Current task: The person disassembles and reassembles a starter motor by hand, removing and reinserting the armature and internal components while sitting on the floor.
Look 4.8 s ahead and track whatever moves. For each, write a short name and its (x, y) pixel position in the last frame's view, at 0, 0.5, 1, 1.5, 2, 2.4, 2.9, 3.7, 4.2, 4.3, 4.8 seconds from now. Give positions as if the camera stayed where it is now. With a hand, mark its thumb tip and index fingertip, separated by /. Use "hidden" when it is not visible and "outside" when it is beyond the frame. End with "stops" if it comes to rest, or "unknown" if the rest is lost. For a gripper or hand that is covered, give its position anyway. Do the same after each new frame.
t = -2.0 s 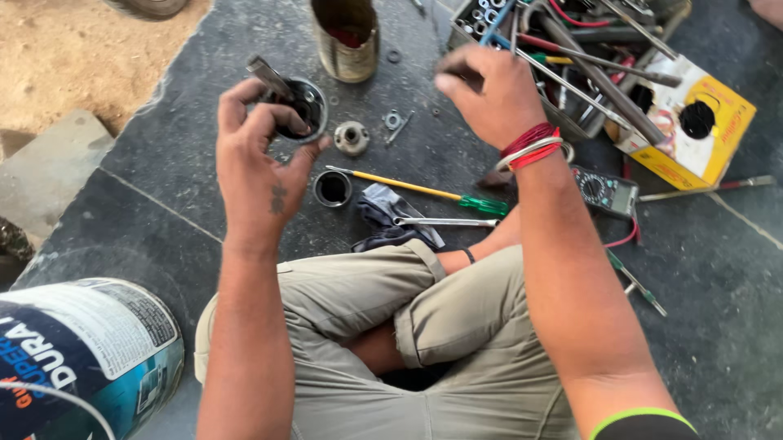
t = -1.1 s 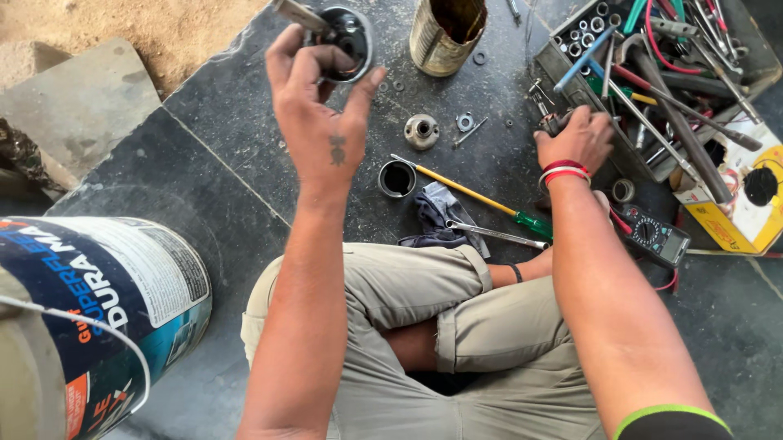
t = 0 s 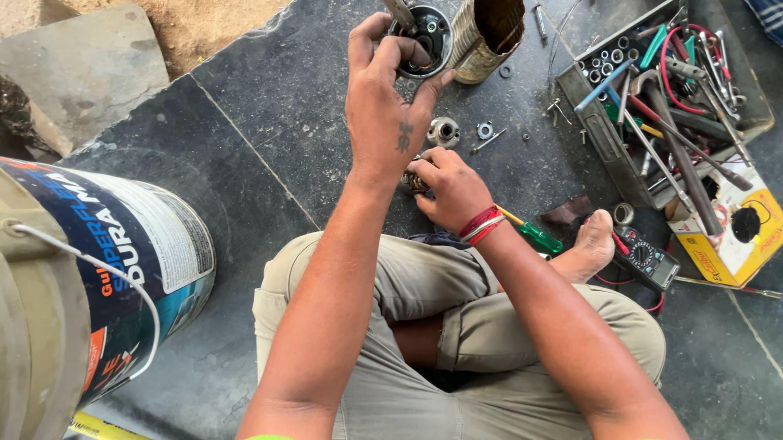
starter motor end housing with metal strip: (420, 40) (427, 48) (423, 46) (425, 47) (419, 41) (420, 40) (422, 44) (433, 54) (426, 61) (418, 64) (335, 38)
copper-wound motor armature: (418, 180) (419, 183) (424, 182) (415, 212) (436, 207) (465, 171) (482, 183) (465, 201) (487, 152) (461, 155) (387, 122)
small cylindrical metal motor casing: (407, 182) (405, 182) (408, 191) (393, 220) (407, 223) (432, 174) (401, 162) stops
left hand: (449, 73)/(419, 62) (452, 80)/(423, 66) (450, 81)/(424, 68) (451, 81)/(426, 66) (446, 73)/(419, 60) (447, 72)/(419, 59) (447, 77)/(418, 64) (454, 88)/(428, 74) (448, 72)/(432, 79) (430, 75)/(427, 77) (315, 41)/(343, 38)
right hand: (419, 198)/(410, 168) (412, 200)/(417, 165) (405, 201)/(423, 168) (399, 226)/(412, 203) (419, 214)/(429, 201) (446, 174)/(453, 162) (461, 200)/(469, 176) (451, 220)/(458, 187) (462, 169)/(495, 132) (441, 173)/(477, 137) (494, 114)/(486, 105)

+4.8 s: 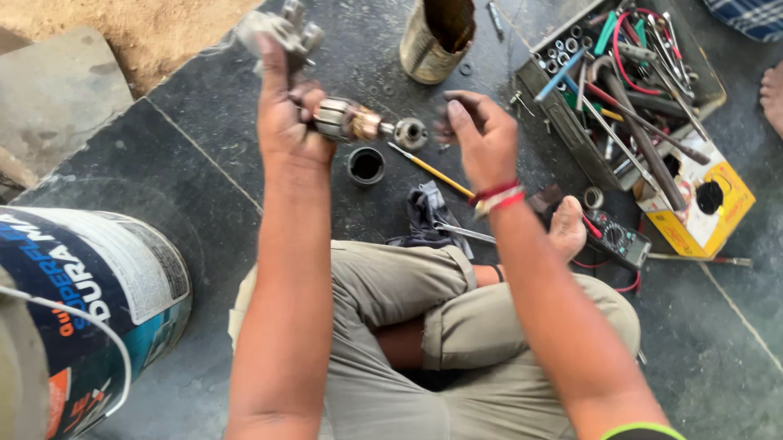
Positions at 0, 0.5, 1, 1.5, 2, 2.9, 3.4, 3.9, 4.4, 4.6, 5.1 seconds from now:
starter motor end housing with metal strip: (281, 37) (249, 19) (259, 17) (256, 16) (260, 20) (269, 20) (262, 29) (256, 32) (256, 33) (262, 36) (278, 37)
copper-wound motor armature: (345, 120) (335, 108) (341, 106) (340, 103) (342, 102) (343, 98) (334, 99) (320, 100) (335, 113) (335, 120) (343, 119)
left hand: (258, 41)/(291, 37) (223, 38)/(265, 22) (233, 34)/(272, 20) (229, 33)/(275, 20) (232, 34)/(274, 22) (240, 32)/(277, 22) (233, 40)/(273, 22) (217, 46)/(268, 23) (222, 47)/(271, 23) (229, 49)/(272, 27) (246, 48)/(287, 30)
right hand: (452, 105)/(445, 96) (404, 94)/(408, 84) (396, 86)/(403, 81) (386, 83)/(396, 73) (374, 84)/(377, 74) (368, 94)/(368, 76) (345, 103)/(347, 75) (468, 11)/outside (426, 74)/(454, 20) (422, 72)/outside (433, 85)/(443, 47)

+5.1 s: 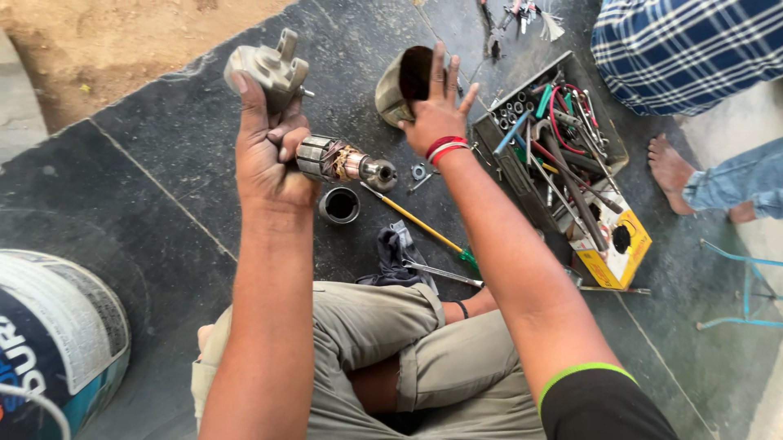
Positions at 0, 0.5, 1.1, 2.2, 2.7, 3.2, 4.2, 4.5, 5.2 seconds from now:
starter motor end housing with metal strip: (266, 73) (250, 62) (256, 59) (274, 43) (270, 46) (271, 39) (259, 45) (252, 39) (245, 44)
copper-wound motor armature: (330, 160) (328, 149) (332, 146) (352, 156) (348, 156) (350, 158) (342, 147) (340, 144) (335, 141)
left hand: (233, 82)/(272, 65) (219, 76)/(257, 53) (224, 69)/(263, 53) (254, 65)/(296, 68) (245, 64)/(291, 59) (251, 65)/(295, 66) (239, 63)/(279, 53) (232, 61)/(277, 57) (221, 61)/(265, 48)
right hand: (399, 124)/(408, 89) (471, 132)/(469, 97) (405, 90)/(404, 79) (407, 213)/(395, 181) (410, 205)/(396, 185) (424, 208)/(396, 190) (410, 225)/(393, 176) (443, 210)/(397, 184) (356, 215)/(388, 147)

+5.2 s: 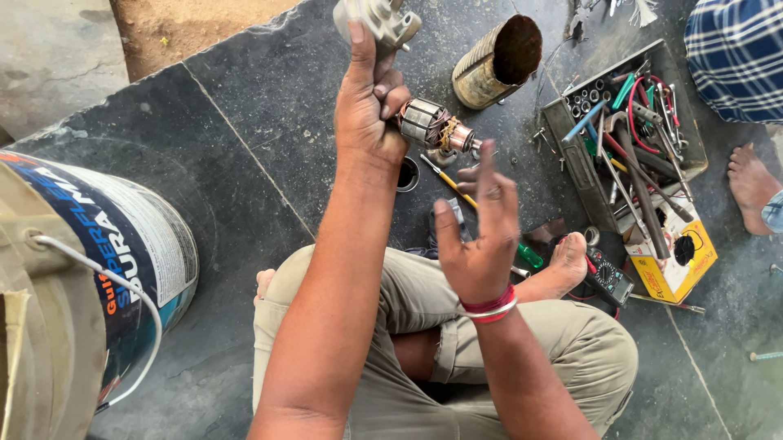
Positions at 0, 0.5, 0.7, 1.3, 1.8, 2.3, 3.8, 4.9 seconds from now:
starter motor end housing with metal strip: (374, 21) (368, 22) (368, 23) (371, 28) (445, 49) (524, 140) (468, 68) (482, 74)
copper-wound motor armature: (432, 127) (426, 123) (427, 124) (430, 127) (551, 163) (626, 195) (448, 200) (459, 207)
left hand: (353, 33)/(387, 28) (346, 36)/(380, 28) (346, 35)/(379, 25) (346, 38)/(381, 31) (471, 92)/(442, 77) (522, 173)/(518, 144) (478, 102)/(463, 76) (494, 111)/(475, 86)
right hand: (442, 201)/(495, 140) (450, 195)/(486, 145) (462, 189)/(486, 147) (406, 148)/(467, 86) (526, 194)/(634, 111) (596, 217)/(688, 173) (447, 202)/(468, 158) (508, 103)/(497, 89)

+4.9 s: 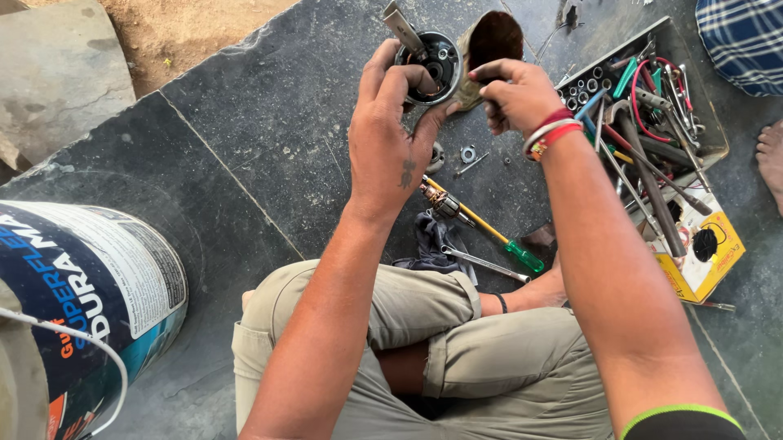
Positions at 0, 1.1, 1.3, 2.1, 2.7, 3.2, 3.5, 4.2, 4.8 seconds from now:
starter motor end housing with metal strip: (428, 67) (492, 122) (492, 126) (489, 123) (493, 127) (494, 129) (500, 139) (496, 149) (503, 156)
left hand: (449, 103)/(423, 81) (493, 164)/(483, 132) (493, 166)/(485, 136) (495, 166)/(483, 135) (493, 169)/(486, 136) (494, 174)/(486, 140) (496, 180)/(494, 142) (490, 192)/(493, 153) (491, 198)/(502, 160)
right hand: (483, 89)/(471, 76) (606, 177)/(582, 170) (617, 180)/(595, 195) (624, 207)/(608, 212) (631, 223)/(601, 229) (600, 191)/(579, 192) (551, 171)/(535, 150) (526, 182)/(506, 158) (536, 171)/(523, 153)

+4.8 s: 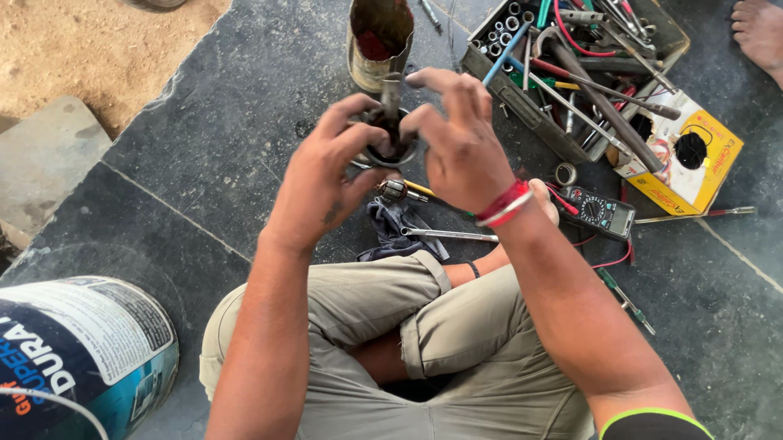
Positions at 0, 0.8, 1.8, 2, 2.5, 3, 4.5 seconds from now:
starter motor end housing with metal strip: (385, 136) (387, 130) (390, 129) (390, 135) (309, 94) (336, 104) (350, 115)
copper-wound motor armature: (393, 189) (393, 189) (393, 189) (393, 189) (393, 189) (393, 189) (387, 173)
left hand: (391, 179)/(383, 141) (385, 169)/(377, 148) (389, 174)/(381, 143) (387, 175)/(383, 148) (338, 126)/(310, 108) (355, 145)/(330, 117) (361, 156)/(341, 131)
right hand: (435, 137)/(410, 126) (394, 171)/(409, 94) (403, 166)/(401, 83) (404, 172)/(403, 78) (391, 208)/(383, 185) (370, 231)/(375, 223) (417, 159)/(414, 155)

